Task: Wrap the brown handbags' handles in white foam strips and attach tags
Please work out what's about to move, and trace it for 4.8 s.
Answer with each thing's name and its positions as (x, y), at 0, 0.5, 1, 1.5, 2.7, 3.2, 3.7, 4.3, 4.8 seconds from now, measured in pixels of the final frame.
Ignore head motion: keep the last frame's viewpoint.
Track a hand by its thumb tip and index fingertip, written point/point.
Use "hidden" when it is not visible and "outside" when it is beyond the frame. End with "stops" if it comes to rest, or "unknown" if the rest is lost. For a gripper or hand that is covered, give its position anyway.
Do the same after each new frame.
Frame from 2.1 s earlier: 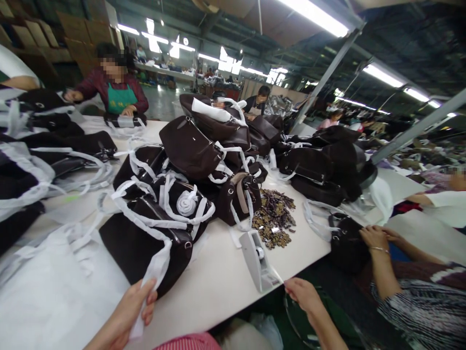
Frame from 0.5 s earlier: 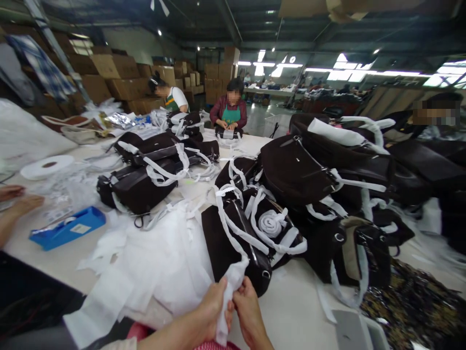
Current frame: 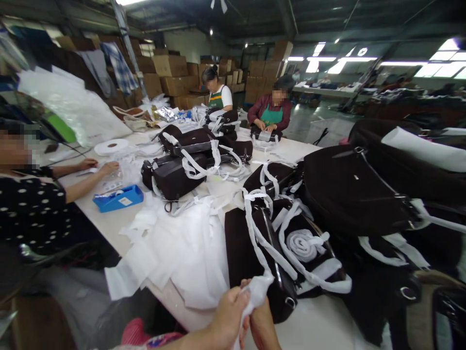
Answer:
white foam sleeve: (253, 295) (252, 302) (251, 310) (254, 316) hidden hidden (262, 311) (258, 312) (251, 301)
left hand: (252, 288)/(250, 304) (252, 291)/(250, 303) (256, 302)/(253, 301) (248, 324)/(257, 340) unknown
right hand: (245, 281)/(244, 293) (258, 302)/(240, 287) (265, 329)/(249, 336) (248, 342)/outside outside unknown

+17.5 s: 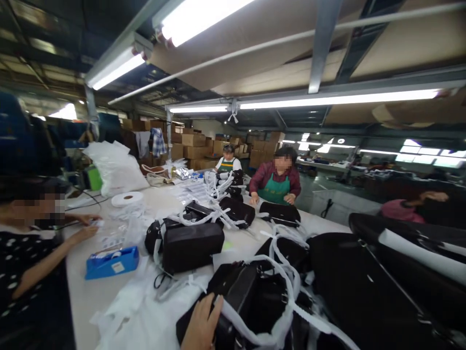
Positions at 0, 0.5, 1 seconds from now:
dark brown handbag with wrapped handles: (222, 299) (234, 301) (234, 301)
dark brown handbag with charm: hidden outside (264, 337)
left hand: (208, 338)/(223, 299) outside (224, 330)/(230, 333)

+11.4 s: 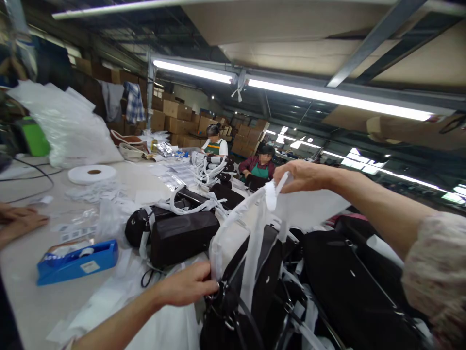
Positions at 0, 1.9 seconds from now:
white foam sheet: (307, 207) outside
right hand: (293, 170)/(285, 186) (251, 343)/(232, 336)

